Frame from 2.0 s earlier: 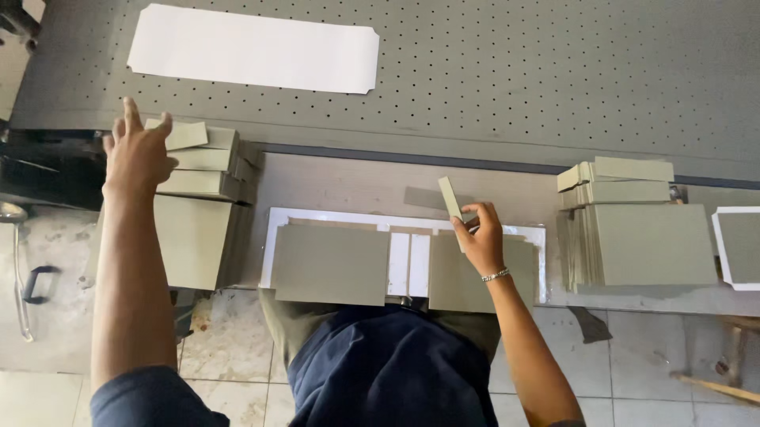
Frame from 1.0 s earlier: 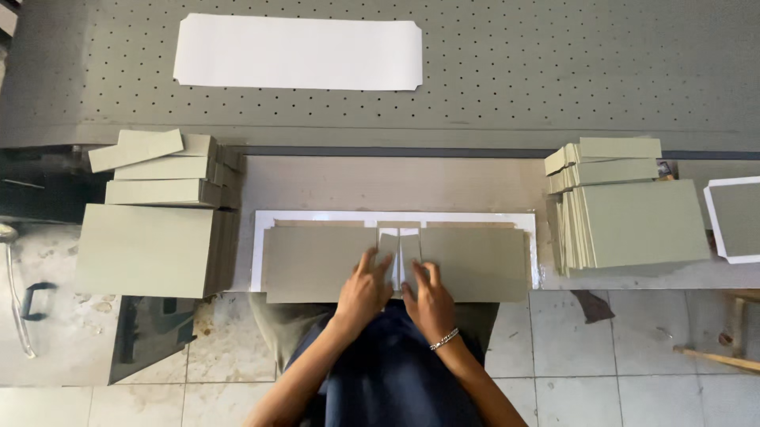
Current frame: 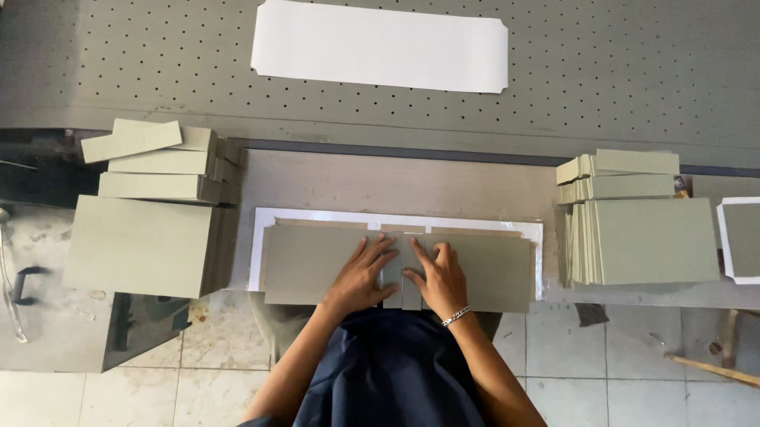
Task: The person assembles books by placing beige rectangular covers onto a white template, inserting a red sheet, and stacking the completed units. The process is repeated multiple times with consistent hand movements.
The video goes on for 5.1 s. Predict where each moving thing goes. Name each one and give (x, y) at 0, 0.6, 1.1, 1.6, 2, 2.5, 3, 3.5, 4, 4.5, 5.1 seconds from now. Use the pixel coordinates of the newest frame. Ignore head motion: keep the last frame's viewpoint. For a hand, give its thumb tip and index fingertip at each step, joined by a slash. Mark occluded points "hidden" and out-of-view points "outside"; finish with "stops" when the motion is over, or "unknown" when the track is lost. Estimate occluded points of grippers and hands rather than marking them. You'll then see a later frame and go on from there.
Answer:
red sheet with white back: (380, 46) (380, 46) (380, 46) (430, 107) (605, 151) (456, 275) (427, 283) (418, 281) (402, 279) (397, 280) (401, 272)
left hand: (395, 288)/(398, 254) (398, 292)/(396, 249) (398, 246)/(393, 234) (405, 139)/(417, 123) (353, 136)/(359, 129) (236, 225)/(231, 223) (245, 250)/(251, 231) (246, 246)/(255, 229) (260, 254)/(270, 232) (264, 247)/(276, 231) (276, 249)/(276, 230)
right hand: (406, 273)/(415, 243) (406, 272)/(413, 241) (502, 103)/(545, 73) (479, 165)/(484, 166) (732, 124)/outside (572, 253)/(569, 231) (531, 267)/(535, 250) (532, 268)/(534, 251) (526, 266)/(528, 253) (529, 271)/(530, 252) (341, 275)/(338, 244)

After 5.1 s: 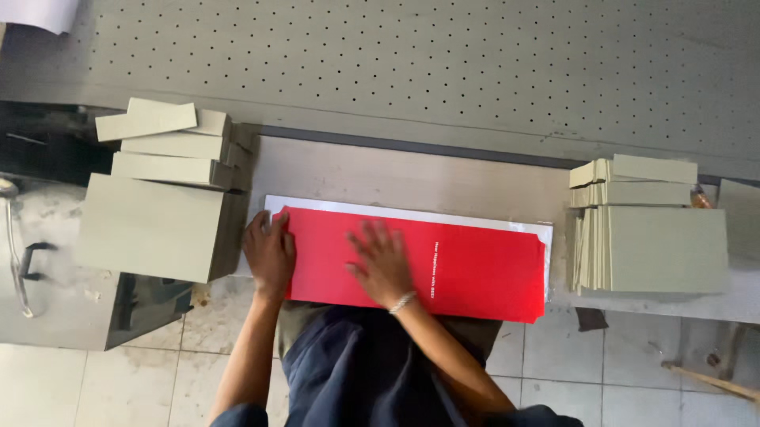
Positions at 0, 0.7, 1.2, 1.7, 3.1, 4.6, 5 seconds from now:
red sheet with white back: (410, 263) (411, 265) (411, 265) (422, 230) (728, 78) stops
double stack of beige strips: (644, 183) (644, 183) (644, 183) (644, 183) (644, 183) (584, 179) (457, 168)
left hand: (284, 235)/(285, 216) (329, 229)/(313, 200) (392, 298)/(408, 291) (280, 221)/(285, 216) (547, 171)/(531, 152) (546, 151)/(538, 144) (420, 135)/(425, 128)
right hand: (349, 264)/(347, 232) (489, 247)/(512, 219) (431, 293)/(408, 280) (568, 255)/(565, 248) (723, 133)/(746, 145) (602, 142)/(617, 166) (474, 134)/(492, 158)

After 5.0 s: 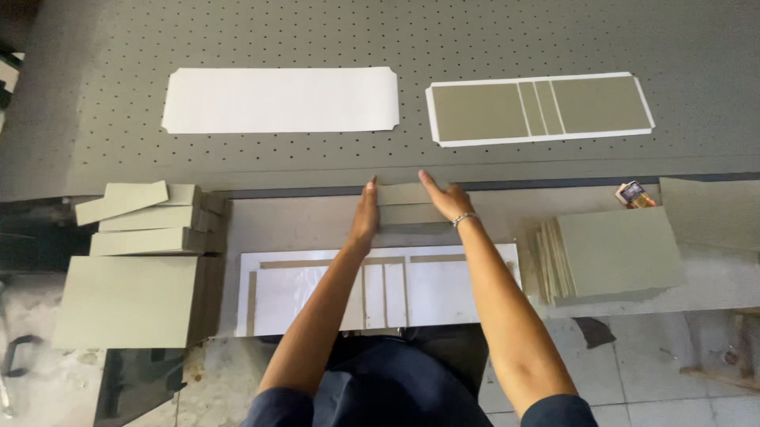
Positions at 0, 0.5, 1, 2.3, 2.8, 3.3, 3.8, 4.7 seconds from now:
double stack of beige strips: (407, 205) (355, 207) stops
beige cover board: (620, 251) (620, 251) (620, 251) (459, 300) (457, 295) (457, 293) (454, 293) (450, 292)
beige cover board: (126, 301) (126, 301) (126, 301) (126, 301) (126, 301) (126, 293) (268, 311) (303, 299)
left hand: (368, 181)/(375, 174) (320, 189)/(305, 174) (281, 259)/(273, 234) (285, 347)/(289, 335) (194, 329)/(170, 320) (120, 353)/(129, 309) (286, 350)/(299, 332) (333, 341)/(331, 321)
right hand: (413, 174)/(440, 192) (372, 174)/(404, 174) (533, 232)/(544, 220) (445, 322)/(426, 311) (447, 326)/(423, 305) (429, 344)/(418, 303) (425, 343)/(420, 305) (411, 326)/(414, 297)

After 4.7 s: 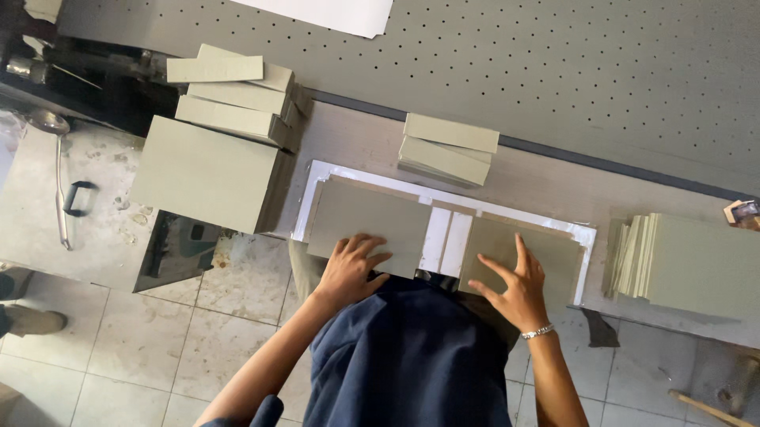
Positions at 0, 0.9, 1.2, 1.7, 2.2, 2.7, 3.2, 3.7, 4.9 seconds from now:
beige cover board: (368, 229) (387, 228) stops
narrow beige spine strip: (444, 160) (456, 175) (492, 226) (455, 250) stops
narrow beige spine strip: (451, 133) (458, 122) (434, 148) (437, 246) stops
red sheet with white back: (327, 14) (327, 14) (327, 14) (327, 14) (327, 14) (327, 14) (327, 14) (327, 14) (715, 98)
left hand: (387, 277)/(388, 257) (430, 138)/(432, 114) (420, 197)/(431, 167) (441, 275)/(440, 247) (443, 269)/(443, 242) (437, 257)/(440, 233) (438, 235)/(441, 221) (430, 232)/(432, 216) (446, 236)/(447, 206)
right hand: (469, 285)/(479, 258) (486, 185)/(486, 184) (504, 249)/(506, 242) (462, 282)/(463, 255) (460, 283)/(458, 256) (451, 258)/(468, 223) (451, 258)/(471, 221) (574, 153)/(611, 130) outside

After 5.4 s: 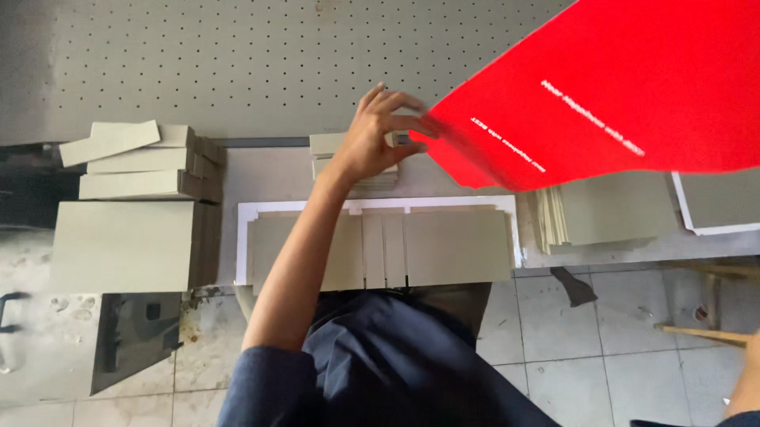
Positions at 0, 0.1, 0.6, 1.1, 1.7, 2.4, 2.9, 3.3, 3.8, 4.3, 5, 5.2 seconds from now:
red sheet with white back: (582, 113) (596, 137) (465, 245) (371, 266) (377, 263) (381, 262) (378, 264) (377, 264) (376, 262) (375, 253) stops
left hand: (429, 152)/(429, 136) (417, 163)/(423, 157) (295, 253)/(313, 256) (222, 251)/(232, 242) (225, 246)/(242, 228) (246, 253)/(257, 232) (239, 258)/(261, 230) (241, 258)/(262, 232) (242, 251)/(259, 229) (249, 253)/(257, 231) (439, 269)/(427, 230) (336, 243)/(312, 218)

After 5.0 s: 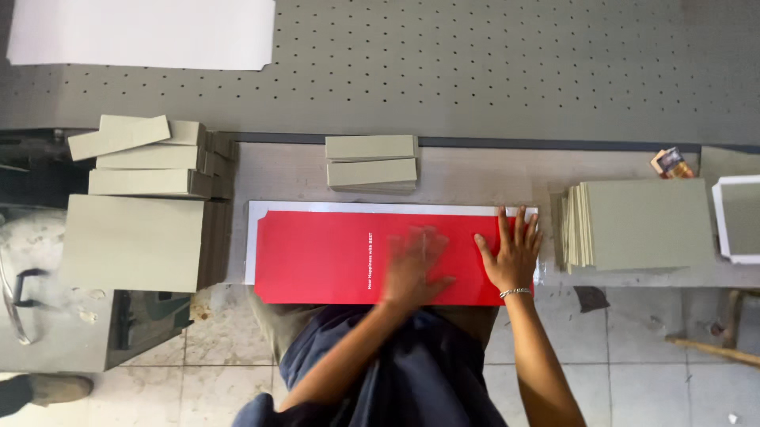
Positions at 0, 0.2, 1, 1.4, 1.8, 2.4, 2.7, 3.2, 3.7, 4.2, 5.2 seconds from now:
beige cover board: hidden hidden hidden hidden (544, 220) (711, 36) outside outside outside outside hidden
beige cover board: hidden hidden hidden hidden (341, 221) (573, 70) (615, 48) (749, 47) stops
narrow beige spine strip: hidden hidden hidden hidden (458, 210) (647, 57) (705, 32) outside outside outside hidden
narrow beige spine strip: hidden hidden hidden hidden (429, 210) (624, 60) (679, 37) outside outside outside hidden
red sheet with white back: (395, 259) (395, 259) (395, 259) (400, 256) (421, 191) (622, 60) (679, 37) outside stops
left hand: (456, 278)/(446, 236) (351, 244)/(327, 216) (388, 308)/(400, 281) (370, 280)/(387, 269) (252, 222)/(243, 208) (505, 61)/(500, 62) (535, 50)/(496, 26) (294, 166)/(285, 168) (331, 147)/(340, 156) (316, 180)/(297, 158) (342, 250)/(341, 238)
right hand: (475, 238)/(502, 208) (476, 237)/(500, 208) (418, 308)/(412, 268) (446, 273)/(425, 262) (571, 214)/(580, 215) outside (666, 298)/(688, 298) (439, 165)/(435, 161) (413, 153)/(421, 152) (457, 189)/(462, 190) (676, 271)/(659, 248)

